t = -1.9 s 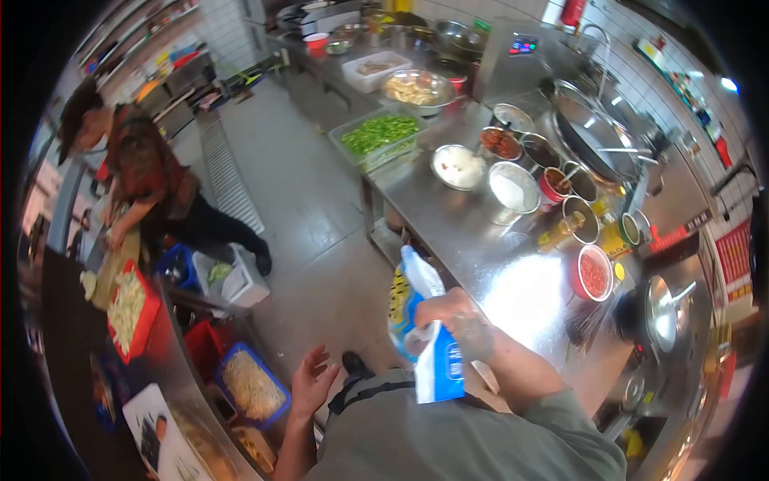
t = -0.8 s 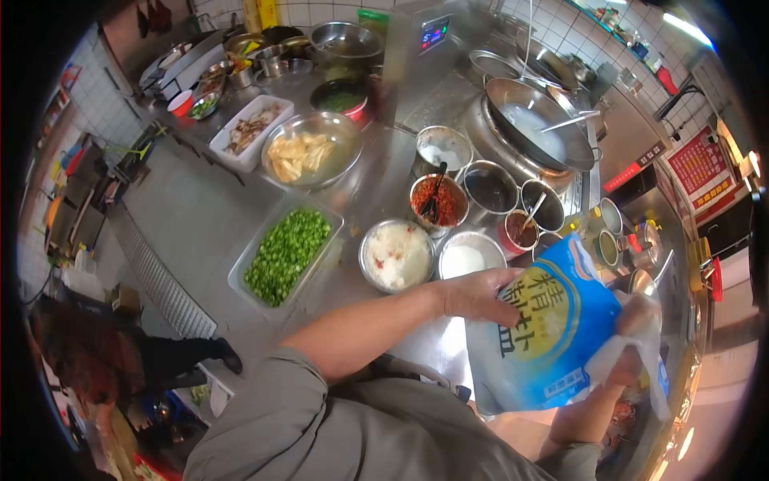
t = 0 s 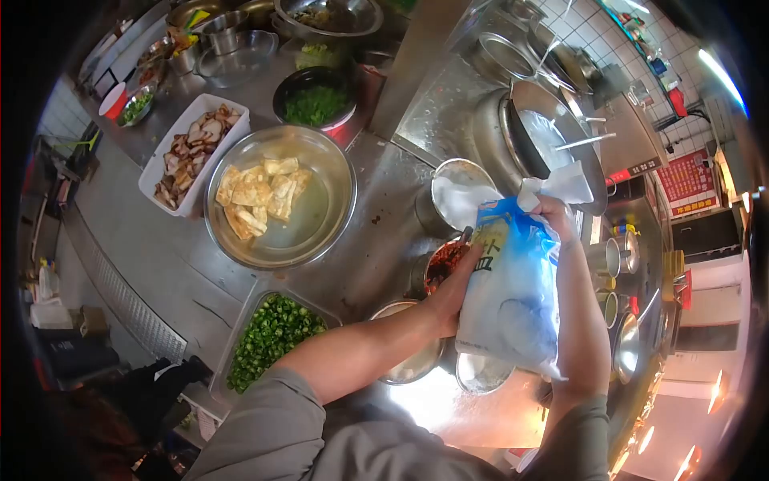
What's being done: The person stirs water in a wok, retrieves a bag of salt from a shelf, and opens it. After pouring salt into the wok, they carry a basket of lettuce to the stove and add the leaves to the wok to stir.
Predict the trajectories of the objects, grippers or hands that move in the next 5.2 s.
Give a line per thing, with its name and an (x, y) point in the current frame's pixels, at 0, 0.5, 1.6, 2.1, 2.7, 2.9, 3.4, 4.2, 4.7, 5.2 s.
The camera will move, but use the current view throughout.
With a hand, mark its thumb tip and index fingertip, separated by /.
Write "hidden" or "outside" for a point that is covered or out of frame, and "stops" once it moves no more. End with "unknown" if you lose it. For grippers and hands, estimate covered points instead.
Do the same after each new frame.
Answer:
blue and white salt bag: (512, 286) (520, 268) (532, 257) (534, 255) (537, 258) (539, 258) (538, 257) (535, 258) (530, 258) (519, 274)
left hand: (480, 243)/(516, 264) (476, 225)/(521, 243) (490, 217)/(528, 239) (495, 218)/(531, 247) (500, 220)/(534, 246) (501, 219)/(535, 252) (504, 215)/(537, 248) (507, 217)/(528, 249) (505, 220)/(521, 251) (517, 254)/(519, 262)
right hand: (523, 215)/(519, 210) (510, 206)/(508, 202) (512, 208)/(509, 202) (512, 202)/(509, 197) (516, 205)/(512, 200) (519, 204)/(513, 199) (521, 200)/(517, 194) (523, 205)/(524, 197) (526, 204)/(526, 197) (584, 229)/(576, 198)

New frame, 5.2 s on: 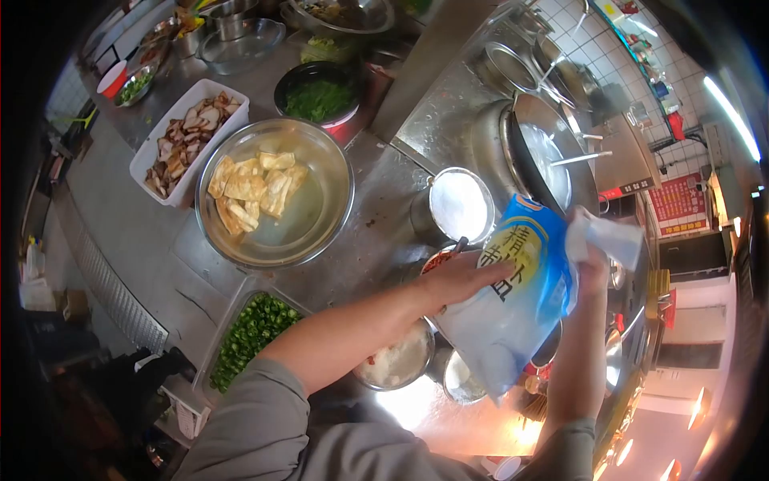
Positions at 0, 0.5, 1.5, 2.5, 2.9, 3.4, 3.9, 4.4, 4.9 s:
blue and white salt bag: (514, 289) (527, 460) outside outside outside (589, 456) (588, 430) (582, 430) (556, 431)
left hand: (515, 269)/(515, 276) (534, 469)/(558, 420) outside outside outside/(567, 480) (590, 451)/(585, 450) (592, 429)/(591, 428) (586, 425)/(587, 422) (560, 422)/(556, 422)
right hand: (582, 249)/(576, 218) (610, 458)/(604, 449) outside outside outside (589, 462)/(587, 460) (586, 435)/(579, 433) (579, 436)/(577, 432) (557, 437)/(552, 434)

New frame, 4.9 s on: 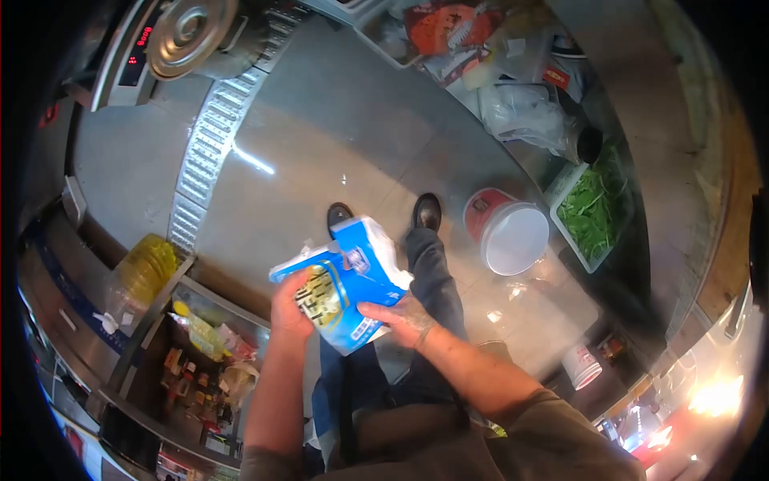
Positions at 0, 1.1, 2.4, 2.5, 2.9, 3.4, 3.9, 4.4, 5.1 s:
blue and white salt bag: (344, 291) (458, 230) hidden hidden hidden hidden hidden hidden hidden
left hand: (304, 270)/(316, 254) (448, 193)/(457, 185) (435, 234)/(420, 225) (416, 244)/(401, 237) (319, 327)/(313, 325) (228, 373)/(228, 366) (143, 344)/(153, 341) (133, 323)/(148, 323) (80, 295)/(82, 293)
right hand: (364, 308)/(365, 278) (486, 257)/(460, 227) (447, 250)/(453, 228) (423, 276)/(424, 255) (480, 263)/(478, 251) (184, 252)/(189, 230) (88, 122)/(100, 111) unknown

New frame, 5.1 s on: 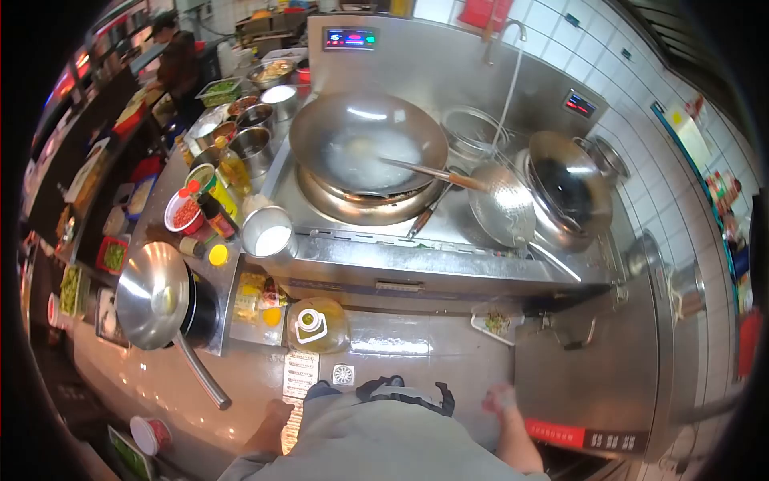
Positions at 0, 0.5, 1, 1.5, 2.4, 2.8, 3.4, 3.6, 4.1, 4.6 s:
long steel ladle with wooden grip: (415, 167) (406, 166) (385, 170) (413, 161) (482, 152) (451, 146) (194, 294) (187, 308) (198, 290) (366, 157)
shiny steel long-handled oil strainer: (153, 295) (153, 295) (153, 295) (153, 295) (153, 295) (152, 298) (101, 378) (123, 417) (122, 378) (157, 296)
left hand: (293, 405)/(289, 408) (304, 419)/(305, 425) (258, 373)/(258, 373) (256, 389)/(258, 390) (192, 400)/(207, 373) (200, 381)/(200, 364) (196, 470)/(177, 447) outside/(201, 470) (209, 458)/(194, 438) (208, 394)/(201, 370)
right hand: (488, 385)/(487, 386) (476, 180)/(475, 184) (401, 172)/(391, 179) (446, 207)/(438, 183) (523, 193)/(510, 186) (493, 212)/(486, 203) (246, 313)/(228, 296) (228, 319)/(215, 310) (262, 270)/(239, 278) (445, 195)/(422, 183)

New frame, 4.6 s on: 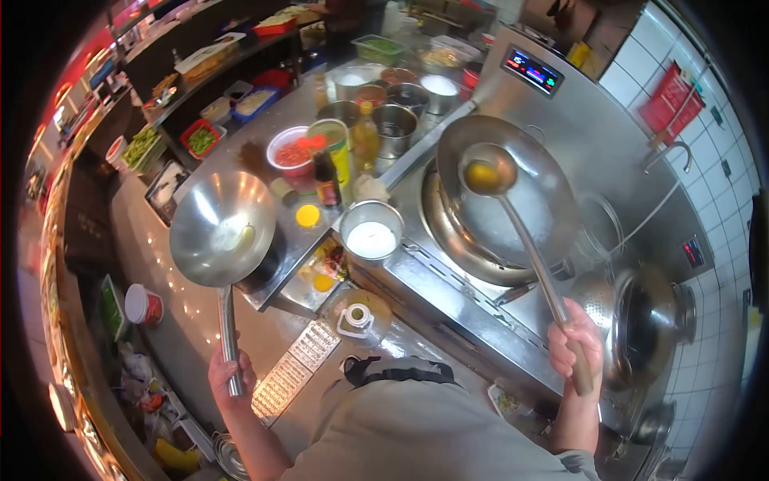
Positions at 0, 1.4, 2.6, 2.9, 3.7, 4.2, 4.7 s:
long steel ladle with wooden grip: (529, 247) (458, 82) (546, 241) (537, 245) (594, 281) (548, 288) hidden
left hand: (231, 365)/(234, 333) (295, 403)/(304, 407) (284, 377)/(283, 382) (294, 402)/(291, 402) (386, 369)/(378, 369) (356, 408)/(354, 414) (343, 437)/(339, 439)
right hand: (570, 327)/(556, 297) (462, 114)/(467, 100) (555, 295)/(560, 276) (527, 291)/(533, 275) (569, 330)/(585, 310) (530, 317)/(541, 302) (497, 316)/(496, 314)

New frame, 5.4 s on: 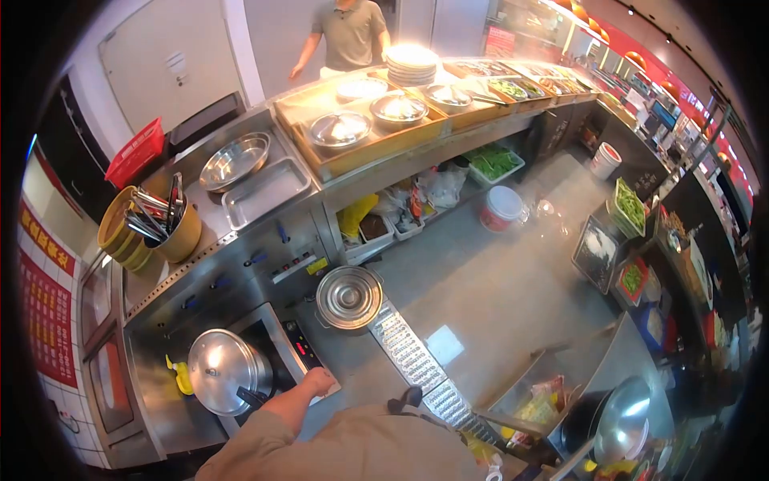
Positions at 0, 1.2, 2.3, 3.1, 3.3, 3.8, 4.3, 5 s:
left hand: (334, 383)/(329, 386) (408, 243)/(399, 246) (515, 197)/(509, 197) (572, 166)/(567, 168) (565, 173)/(560, 175) (562, 173)/(556, 174) (586, 172)/(582, 172) (638, 187)/(635, 187)
right hand: (473, 456)/(483, 449) (523, 291)/(525, 291) (590, 271)/(591, 274) (610, 224)/(610, 227) (611, 228)/(611, 231) (608, 230)/(608, 234) (616, 243)/(616, 248) (624, 215)/(623, 223)

